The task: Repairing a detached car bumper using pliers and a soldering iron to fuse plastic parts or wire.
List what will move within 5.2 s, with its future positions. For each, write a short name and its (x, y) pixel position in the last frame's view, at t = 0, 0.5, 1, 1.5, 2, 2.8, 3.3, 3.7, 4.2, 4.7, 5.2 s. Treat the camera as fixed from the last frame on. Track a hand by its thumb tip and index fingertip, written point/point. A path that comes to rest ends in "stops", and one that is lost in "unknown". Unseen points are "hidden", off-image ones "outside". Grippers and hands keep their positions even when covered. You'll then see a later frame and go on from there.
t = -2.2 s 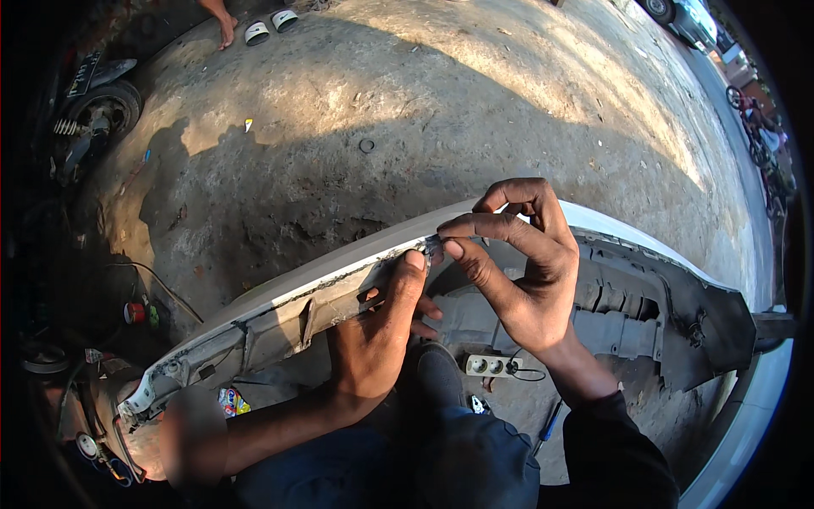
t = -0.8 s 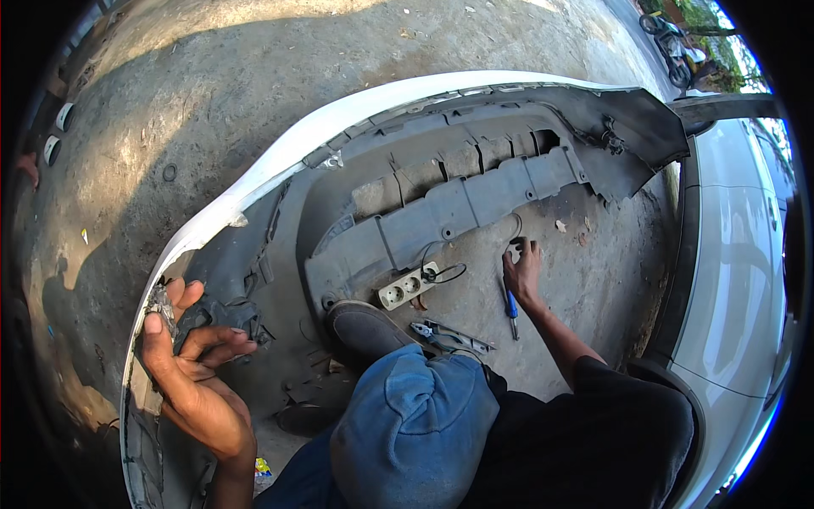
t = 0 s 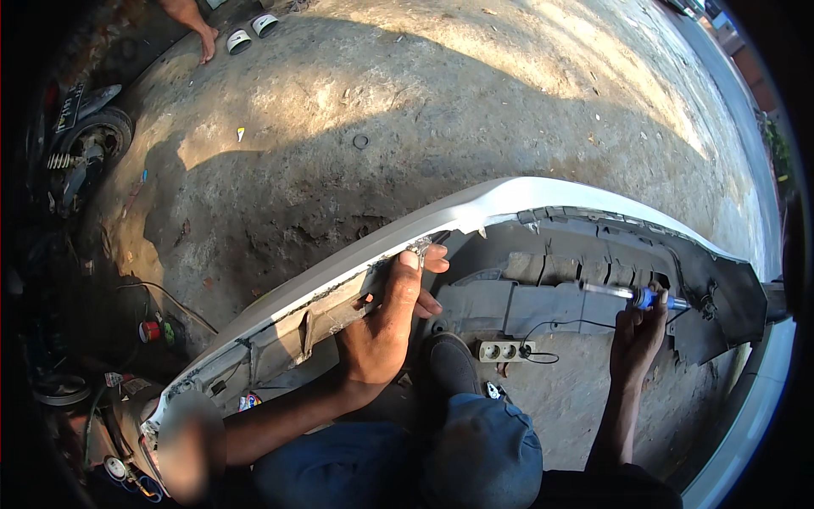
blue soldering iron: (640, 298) (573, 258) (556, 257) (554, 250) (552, 230) (537, 228) (543, 249) (547, 264) (551, 260) stops
white car bumper: (471, 211) (458, 211) (454, 212) stops
left hand: (407, 255)/(432, 250) (411, 252)/(431, 249) (410, 255)/(430, 252) (410, 259)/(431, 253) (412, 256)/(433, 250) (400, 267)/(423, 265) (382, 282)/(400, 282) (405, 259)/(425, 283) (408, 252)/(421, 289) stops
right hand: (664, 300)/(647, 290) (637, 255)/(617, 235) (625, 250)/(608, 228) (620, 241)/(602, 222) (620, 203)/(603, 192) (618, 197)/(613, 175) (619, 246)/(625, 209) (616, 268)/(623, 227) stops

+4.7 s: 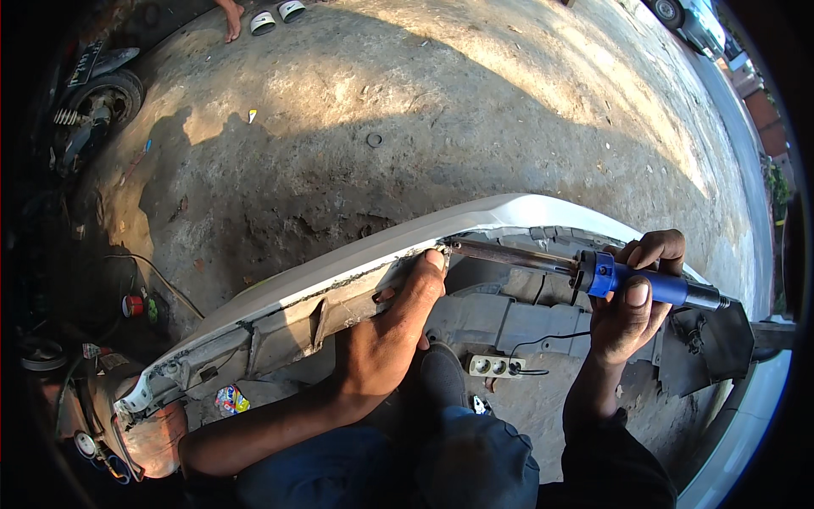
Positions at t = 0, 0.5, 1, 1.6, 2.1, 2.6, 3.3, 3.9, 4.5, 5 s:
blue soldering iron: (596, 274) (596, 276) (594, 285) (591, 289) (592, 295) (591, 298) (589, 298) (588, 300) (586, 306) (585, 311)
right hand: (642, 285)/(640, 255) (638, 290)/(639, 257) (636, 305)/(639, 268) (629, 314)/(643, 272) (625, 329)/(646, 280) (634, 322)/(635, 284) (629, 322)/(630, 286) (631, 323)/(632, 284) (626, 332)/(633, 290) (610, 339)/(634, 300)

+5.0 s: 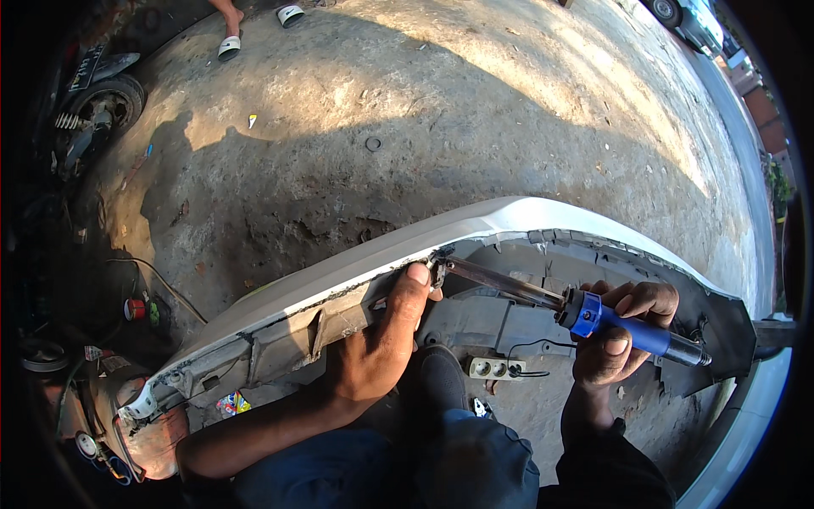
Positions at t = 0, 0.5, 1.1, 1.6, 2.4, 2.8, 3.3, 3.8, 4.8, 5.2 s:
blue soldering iron: (581, 313) (579, 318) (577, 323) (577, 325) (575, 324) stops
left hand: (415, 271)/(431, 297) (421, 283)/(429, 297) (413, 280)/(427, 307) (413, 280)/(426, 311) (413, 282)/(423, 314) (414, 281)/(424, 313) (412, 280)/(423, 314) (414, 281)/(423, 318) (422, 283)/(431, 311) (421, 282)/(429, 310)
right hand: (606, 341)/(631, 301) (611, 357)/(627, 305) (602, 355)/(629, 314) (598, 358)/(630, 317) (593, 360)/(628, 319) (593, 362)/(626, 322) (588, 363)/(623, 328) stops

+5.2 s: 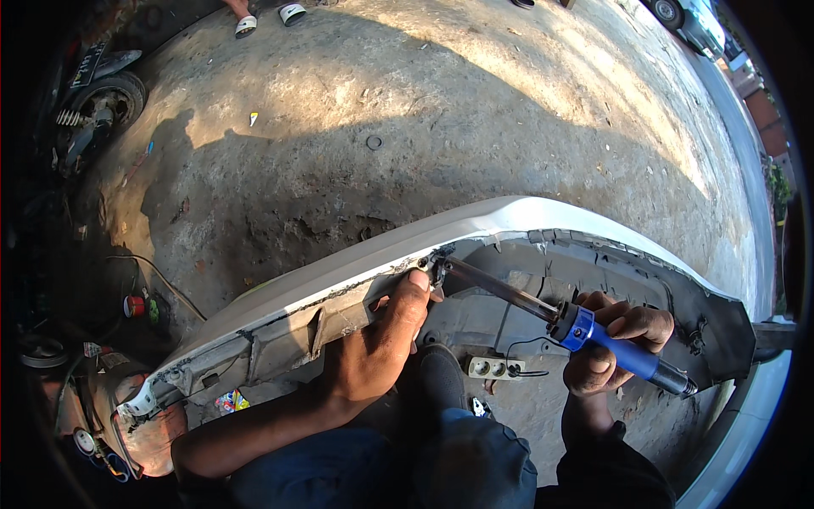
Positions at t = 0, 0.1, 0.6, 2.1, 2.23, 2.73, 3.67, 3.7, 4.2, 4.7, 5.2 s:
blue soldering iron: (571, 327) (572, 328) (572, 329) (564, 321) (567, 305) (580, 319) (576, 339) (576, 339) (570, 342) stops
white car bumper: (480, 220) (481, 221) (479, 219) (484, 216) (483, 214) (466, 226) (461, 226) (461, 226) (488, 219) stops
left hand: (421, 278)/(430, 307) (424, 279)/(430, 306) (424, 280)/(428, 312) (394, 281)/(412, 295) (382, 285)/(396, 292) (392, 306)/(401, 302) (403, 320)/(421, 307) (405, 322)/(420, 308) (395, 321)/(388, 306) (403, 328)/(402, 318) (394, 320)/(385, 307)
right hand: (590, 363)/(620, 330) (592, 362)/(623, 330) (587, 379)/(621, 329) (591, 354)/(617, 316) (587, 337)/(612, 301) (607, 349)/(622, 313) (610, 357)/(632, 341) (609, 359)/(631, 341) (600, 379)/(618, 345) (593, 372)/(615, 348) (595, 372)/(615, 346)

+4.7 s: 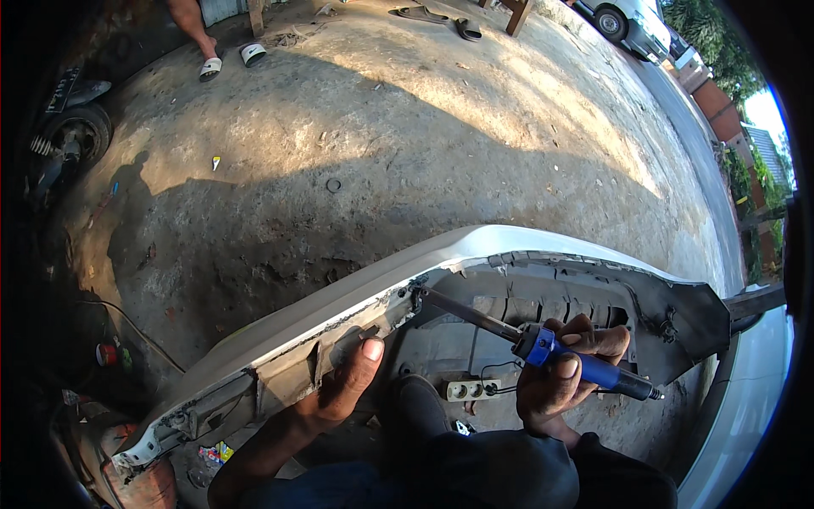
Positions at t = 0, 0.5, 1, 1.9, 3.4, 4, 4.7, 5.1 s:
blue soldering iron: (537, 345) (539, 348) (541, 347) (540, 344) (546, 342) (551, 333) (542, 338) (538, 342)
white car bumper: (455, 249) (449, 253) (445, 253) (442, 251) (431, 258) (424, 260) (431, 255) (433, 255)
left hand: (387, 355)/(385, 347) (376, 351)/(365, 340) (379, 354)/(373, 345) (374, 354)/(393, 345) (391, 351)/(400, 329) (382, 340)/(400, 326) (379, 343)/(398, 329) (385, 350)/(388, 313)
right hand: (566, 365)/(583, 344) (568, 365)/(583, 343) (571, 364)/(586, 342) (571, 354)/(587, 347) (578, 353)/(587, 338) (586, 337)/(591, 333) (569, 352)/(585, 334) (558, 356)/(578, 330)

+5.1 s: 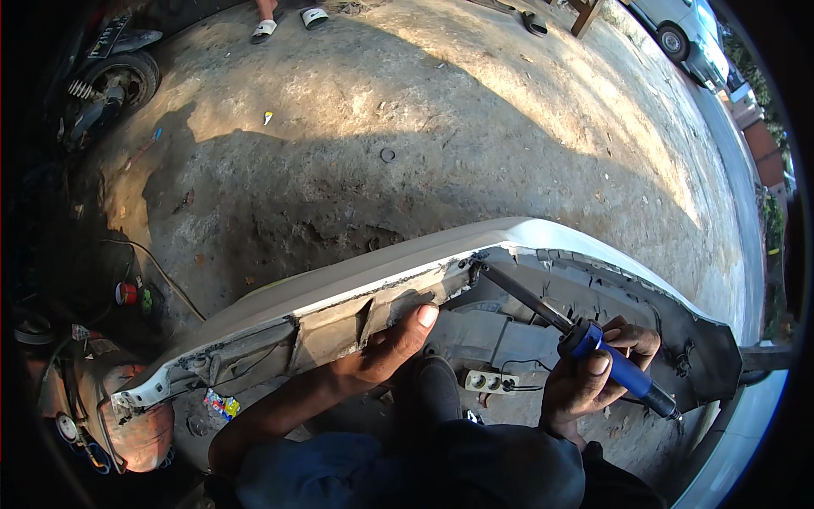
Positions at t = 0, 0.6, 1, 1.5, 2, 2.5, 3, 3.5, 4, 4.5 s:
left hand: (431, 324)/(443, 288) (427, 326)/(440, 285) (430, 324)/(447, 279) (421, 319)/(427, 281) (433, 325)/(444, 280) (430, 323)/(441, 293) (425, 327)/(438, 302) (429, 328)/(444, 309) (424, 317)/(440, 291) (418, 323)/(422, 286)
right hand: (601, 358)/(617, 338) (590, 363)/(612, 342) (601, 372)/(613, 351) (588, 375)/(612, 354) (599, 369)/(612, 350) (592, 371)/(610, 353) (594, 372)/(618, 356) (607, 358)/(616, 345) stops

